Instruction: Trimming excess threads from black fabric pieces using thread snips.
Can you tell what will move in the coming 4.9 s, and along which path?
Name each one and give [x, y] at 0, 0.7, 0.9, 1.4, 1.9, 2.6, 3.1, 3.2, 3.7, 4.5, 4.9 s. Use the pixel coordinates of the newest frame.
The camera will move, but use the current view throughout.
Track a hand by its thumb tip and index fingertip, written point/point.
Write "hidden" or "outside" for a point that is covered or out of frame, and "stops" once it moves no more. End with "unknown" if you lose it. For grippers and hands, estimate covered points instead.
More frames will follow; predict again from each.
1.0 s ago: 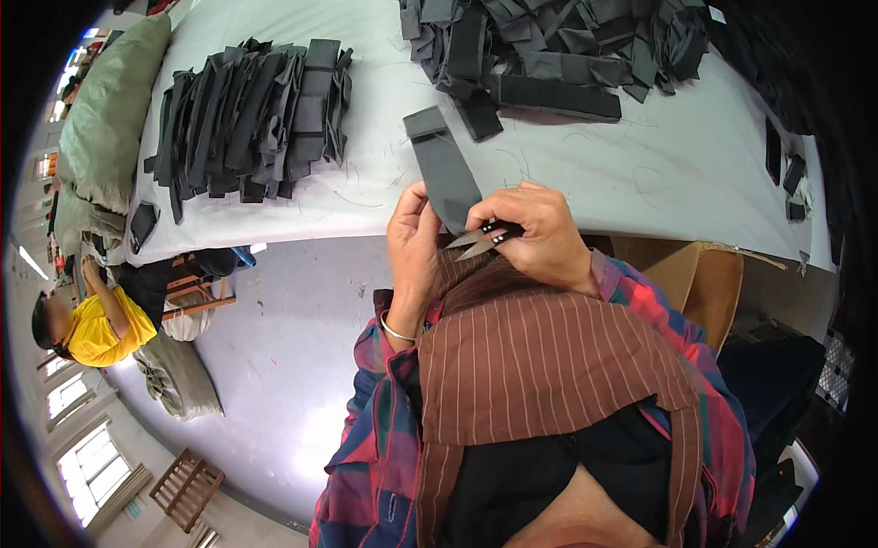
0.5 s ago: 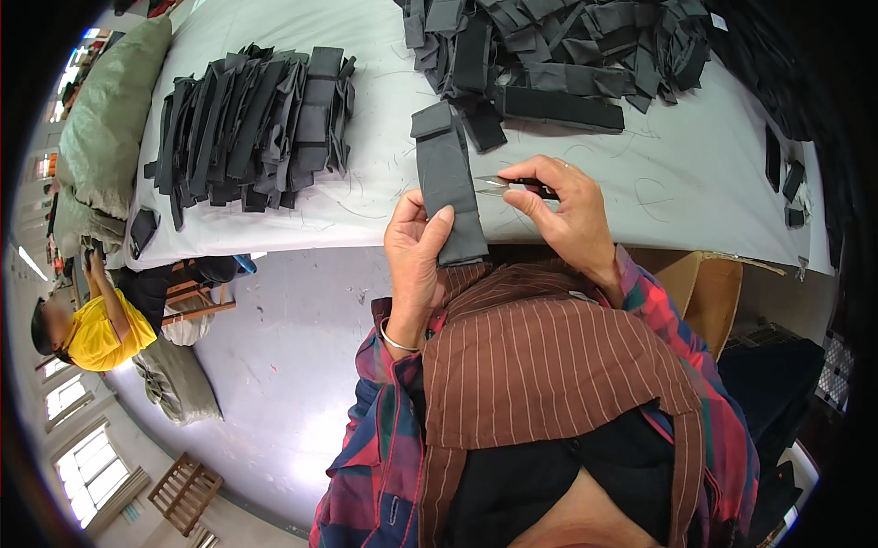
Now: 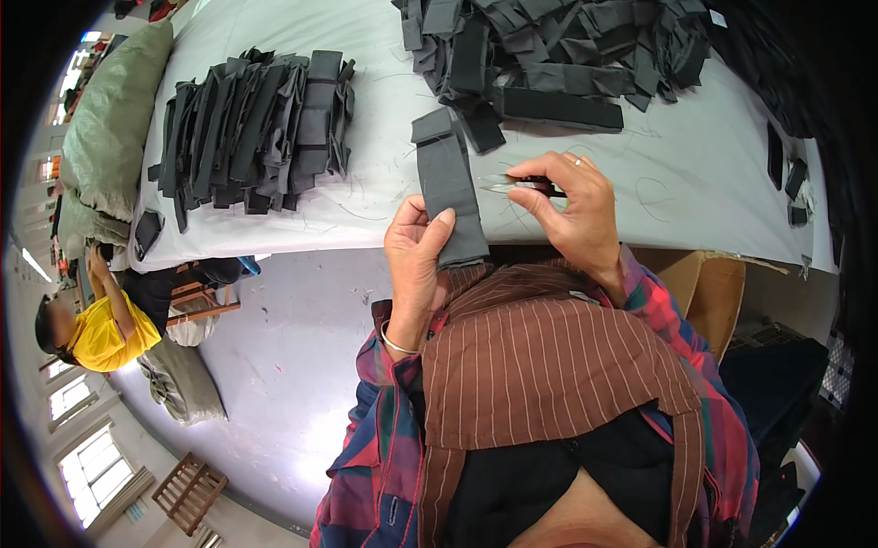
black fabric strip: [449, 188] [388, 168] [457, 181] [476, 185] [459, 212] [465, 201] stops
black thread snips with neon cord: [524, 186] [541, 170] [520, 158] [501, 175] [492, 199] [518, 194] [517, 212] [518, 211] [517, 201] [518, 211] [512, 221]
left hand: [451, 211]/[444, 203] [439, 207]/[430, 204] [471, 225]/[466, 211] [477, 222]/[471, 189] [449, 201]/[429, 179] [470, 204]/[459, 177] stops
right hand: [510, 193]/[520, 181] [508, 172]/[509, 165] [509, 164]/[503, 148] [491, 191]/[482, 152] [487, 214]/[471, 177] [502, 205]/[507, 182] [508, 222]/[503, 207] [507, 220]/[504, 207] [507, 213]/[510, 201] [514, 219]/[519, 206] [513, 227]/[514, 217]

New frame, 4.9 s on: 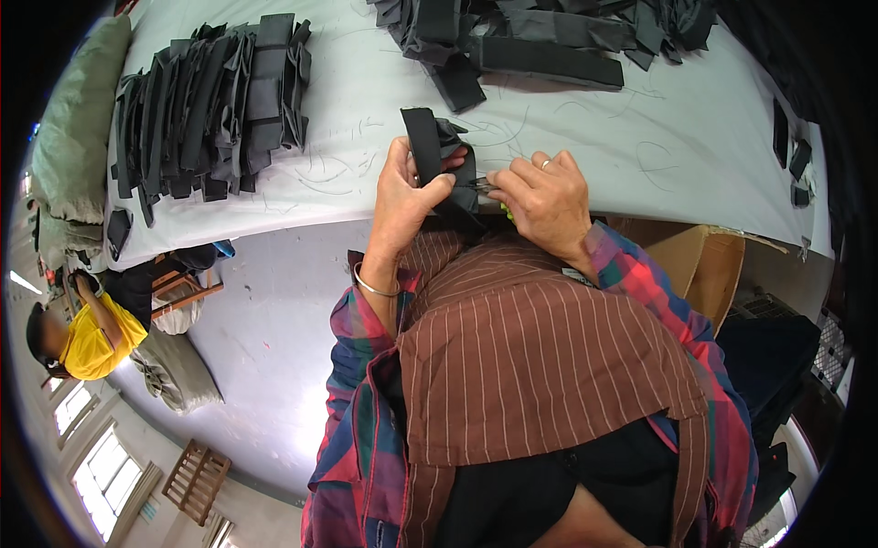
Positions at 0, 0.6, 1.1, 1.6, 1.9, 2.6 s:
black fabric strip: [444, 167] [440, 168] [436, 166] [433, 176] [361, 251] [147, 120]
black thread snips with neon cord: [497, 188] [504, 181] [483, 187] [492, 184] [493, 148] [461, 181]
left hand: [451, 176]/[438, 142] [444, 178]/[435, 141] [441, 180]/[433, 139] [435, 185]/[425, 143] [342, 260]/[351, 197] [163, 91]/[138, 90]
right hand: [498, 194]/[499, 184] [500, 184]/[502, 176] [466, 192]/[476, 186] [481, 187]/[486, 178] [504, 159]/[491, 142] [464, 188]/[452, 176]

